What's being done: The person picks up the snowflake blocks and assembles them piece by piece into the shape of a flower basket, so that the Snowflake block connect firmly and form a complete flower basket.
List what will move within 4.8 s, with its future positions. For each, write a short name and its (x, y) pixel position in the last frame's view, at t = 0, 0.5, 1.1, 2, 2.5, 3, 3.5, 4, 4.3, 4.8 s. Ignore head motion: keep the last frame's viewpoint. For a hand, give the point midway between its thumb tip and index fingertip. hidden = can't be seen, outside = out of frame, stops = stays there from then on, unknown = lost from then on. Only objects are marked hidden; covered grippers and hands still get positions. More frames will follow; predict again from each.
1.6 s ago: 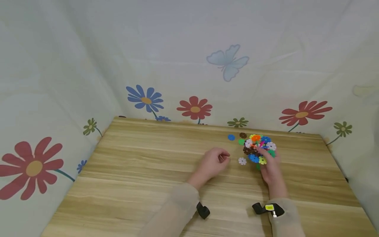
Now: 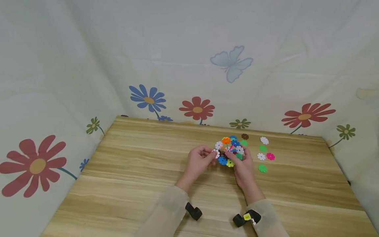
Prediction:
multicolored snowflake block flower basket: (229, 151) (229, 152) (228, 152) (206, 150) (191, 145) (185, 143) stops
orange snowflake block: (226, 141) (226, 140) (224, 141) (208, 140) (192, 135) (187, 133) stops
brown snowflake block piece: hidden hidden hidden (204, 146) (186, 142) (181, 141) stops
white snowflake block: (219, 145) (219, 144) (217, 145) (201, 140) (185, 136) (179, 134) stops
white snowflake block: (217, 153) (217, 152) (216, 153) (197, 145) (181, 140) (176, 138) stops
left hand: (212, 152) (212, 152) (213, 153) (192, 143) (177, 138) (172, 137) (172, 137) (168, 135) (179, 133) (224, 148)
right hand: (226, 147) (226, 147) (224, 147) (208, 152) (192, 147) (186, 145) (186, 146) (192, 143) (214, 144) (253, 149)

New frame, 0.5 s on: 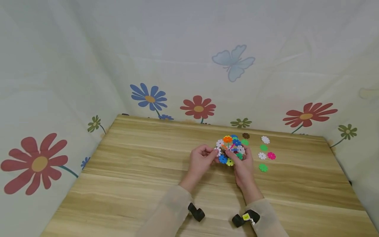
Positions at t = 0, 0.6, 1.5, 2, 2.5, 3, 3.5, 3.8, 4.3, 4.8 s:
multicolored snowflake block flower basket: (230, 151) (229, 151) (207, 149) (192, 144) (186, 142) stops
orange snowflake block: (227, 140) (225, 141) (209, 139) (193, 134) (188, 132) stops
brown snowflake block piece: hidden hidden (205, 145) (187, 141) (181, 140) stops
white snowflake block: (220, 143) (218, 144) (201, 139) (186, 135) (180, 133) stops
white snowflake block: (218, 151) (217, 152) (198, 144) (182, 139) (177, 137) stops
left hand: (213, 151) (213, 152) (193, 142) (178, 137) (172, 136) (173, 136) (168, 134) (180, 132) (225, 148) (250, 161)
right hand: (227, 146) (225, 146) (208, 151) (193, 146) (187, 144) (187, 145) (193, 142) (215, 143) (254, 149) (263, 153)

